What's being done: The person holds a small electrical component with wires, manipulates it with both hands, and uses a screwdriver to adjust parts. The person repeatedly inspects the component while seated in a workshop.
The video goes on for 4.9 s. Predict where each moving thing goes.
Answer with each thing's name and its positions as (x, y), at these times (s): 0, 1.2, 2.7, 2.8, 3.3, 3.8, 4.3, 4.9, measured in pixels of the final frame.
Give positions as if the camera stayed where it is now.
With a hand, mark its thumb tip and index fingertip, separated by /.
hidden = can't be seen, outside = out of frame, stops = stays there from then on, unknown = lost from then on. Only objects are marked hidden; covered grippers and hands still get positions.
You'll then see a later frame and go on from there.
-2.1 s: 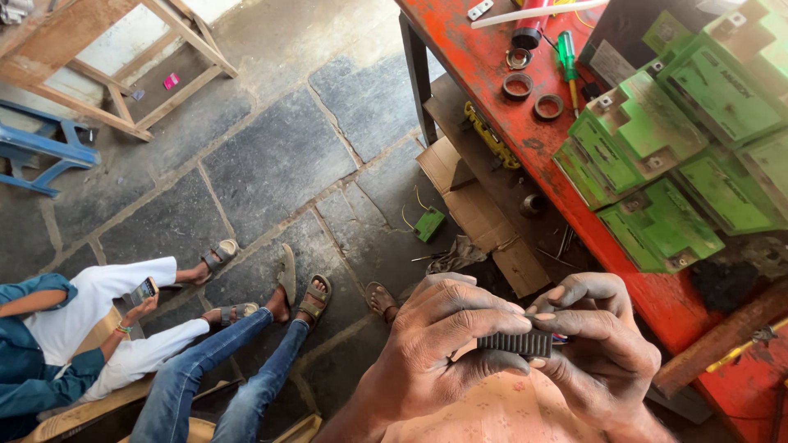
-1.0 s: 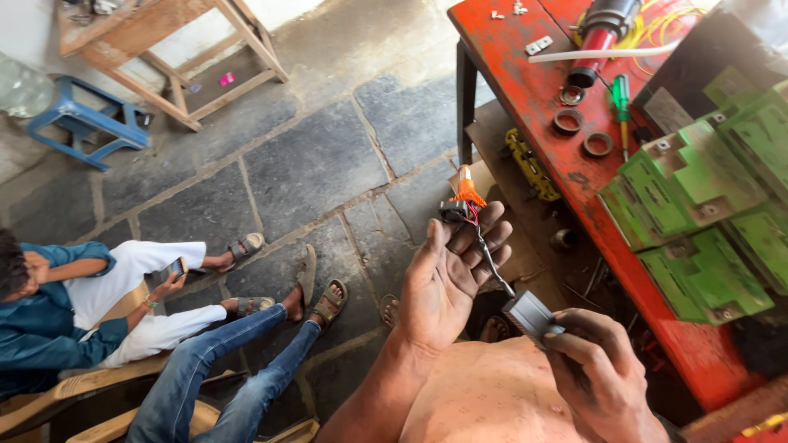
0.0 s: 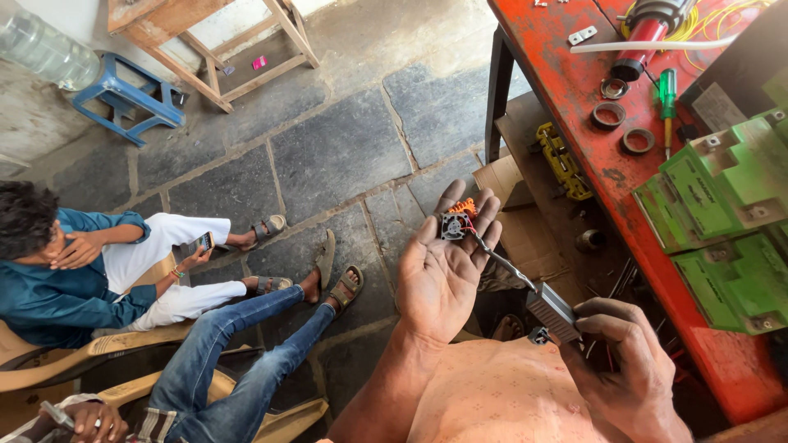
orange LED bulb with black fan and wired driver box: (468, 236) (518, 285) (510, 270) (506, 269) (502, 261) (431, 233) (356, 215) (372, 195)
left hand: (426, 218)/(460, 185) (553, 323)/(531, 250) (512, 298)/(504, 226) (511, 296)/(500, 223) (506, 288)/(499, 216) (421, 238)/(424, 187) (326, 204)/(339, 179) (358, 205)/(370, 180)
right hand: (563, 336)/(585, 318) (528, 349)/(585, 309) (519, 349)/(571, 296) (520, 343)/(571, 293) (515, 318)/(568, 254) (444, 268)/(450, 231) (391, 240)/(389, 233) (385, 211)/(393, 186)

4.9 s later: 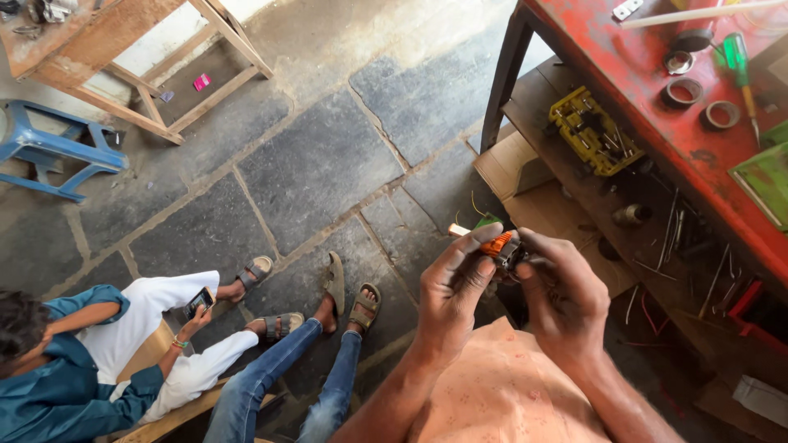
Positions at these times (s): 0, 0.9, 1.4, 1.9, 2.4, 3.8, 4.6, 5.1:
orange LED bulb with black fan and wired driver box: (502, 250) outside outside outside outside outside outside outside
left hand: (491, 266)/(493, 231) (766, 294)/(774, 257) outside outside (763, 217)/(756, 202) outside outside outside
right hand: (523, 266)/(529, 235) (771, 301)/outside outside outside outside outside outside outside

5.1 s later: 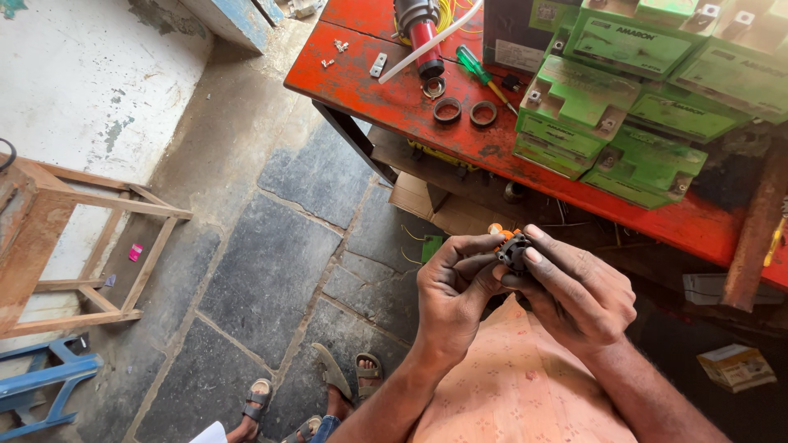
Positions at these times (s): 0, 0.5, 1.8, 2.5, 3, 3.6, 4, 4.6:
orange LED bulb with black fan and wired driver box: (512, 249) (495, 244) (497, 250) (498, 243) (510, 258) (465, 315) (471, 374) (559, 307)
left hand: (501, 266)/(499, 240) (487, 259)/(481, 239) (466, 243)/(495, 225) (480, 253)/(491, 225) (481, 259)/(500, 231) (448, 336)/(462, 288) (438, 391)/(460, 342) (545, 329)/(543, 282)
right hand: (507, 275)/(531, 247) (491, 277)/(520, 237) (518, 259)/(534, 247) (495, 271)/(523, 241) (509, 280)/(538, 245) (474, 343)/(499, 293) (477, 403)/(501, 353) (568, 328)/(580, 281)

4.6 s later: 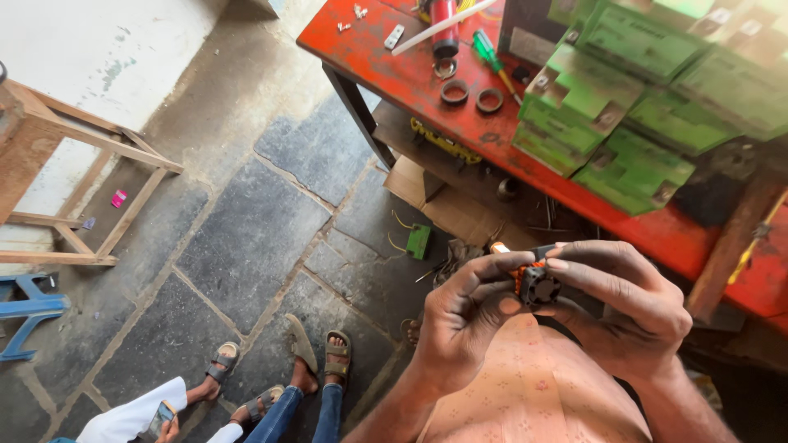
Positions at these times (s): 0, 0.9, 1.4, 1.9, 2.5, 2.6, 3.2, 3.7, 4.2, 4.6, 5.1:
orange LED bulb with black fan and wired driver box: (532, 282) (640, 305) (699, 341) (690, 347) (625, 291) (618, 286) (664, 292) (654, 293) (672, 303) (666, 306) (664, 304)
left hand: (514, 301)/(520, 258) (630, 316)/(610, 284) (675, 345)/(682, 310) (671, 347)/(685, 316) (631, 299)/(632, 276) (647, 306)/(635, 276) (698, 326)/(672, 276) (674, 320)/(657, 276) (679, 330)/(668, 279) (674, 331)/(666, 282) (696, 330)/(669, 279)
right hand: (537, 305)/(556, 257) (696, 337)/(697, 281) (722, 344)/(744, 320) (701, 329)/(720, 320) (632, 279)/(617, 260) (632, 276)/(620, 257) (674, 275)/(674, 264) (687, 294)/(687, 265) (688, 328)/(684, 285) (690, 330)/(690, 289) (688, 321)/(686, 284)

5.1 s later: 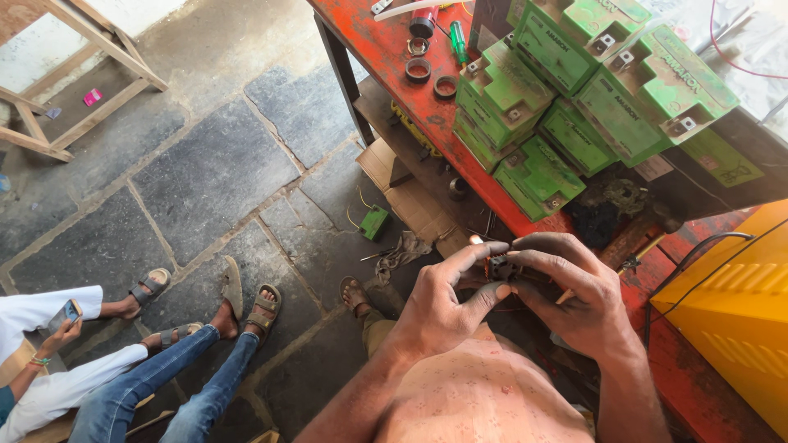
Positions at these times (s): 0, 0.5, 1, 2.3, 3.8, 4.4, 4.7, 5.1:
orange LED bulb with black fan and wired driver box: (495, 266) (480, 235) (469, 228) (488, 267) (458, 313) (473, 305) (483, 293) (483, 282)
left hand: (508, 290)/(505, 246) (487, 247)/(491, 222) (473, 242)/(477, 216) (489, 288)/(491, 249) (431, 332)/(453, 284) (465, 334)/(469, 288) (473, 321)/(480, 281) (477, 304)/(485, 264)
right hand: (512, 288)/(515, 251) (496, 257)/(499, 232) (488, 254)/(489, 225) (504, 282)/(514, 248) (470, 361)/(510, 268) (481, 326)/(503, 290) (486, 310)/(507, 278) (480, 299)/(508, 264)

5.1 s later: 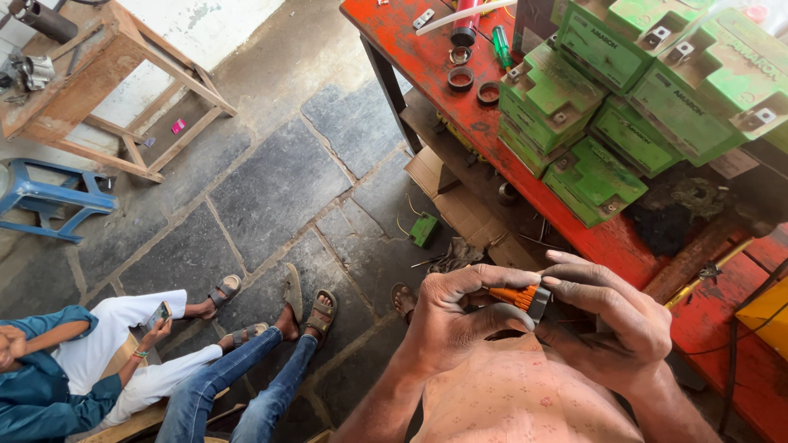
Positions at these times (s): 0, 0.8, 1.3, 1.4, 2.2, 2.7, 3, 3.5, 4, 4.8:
orange LED bulb with black fan and wired driver box: (528, 298) (536, 281) (533, 267) (530, 265) (527, 253) (538, 266) (533, 267) (538, 266) (538, 273) (532, 269)
left hand: (523, 321)/(531, 279) (523, 279)/(536, 255) (523, 274)/(532, 245) (532, 287)/(535, 244) (520, 272)/(528, 231) (513, 272)/(539, 245) (509, 264)/(537, 245) (507, 261)/(533, 253) (513, 269)/(540, 259) (505, 250)/(536, 249)
right hand: (527, 314)/(555, 279) (533, 294)/(563, 258) (532, 288)/(556, 249) (533, 287)/(557, 246) (528, 282)/(564, 237) (525, 292)/(572, 242) (529, 296)/(558, 237) (539, 295)/(556, 243) (540, 300)/(553, 251) (538, 291)/(556, 250)

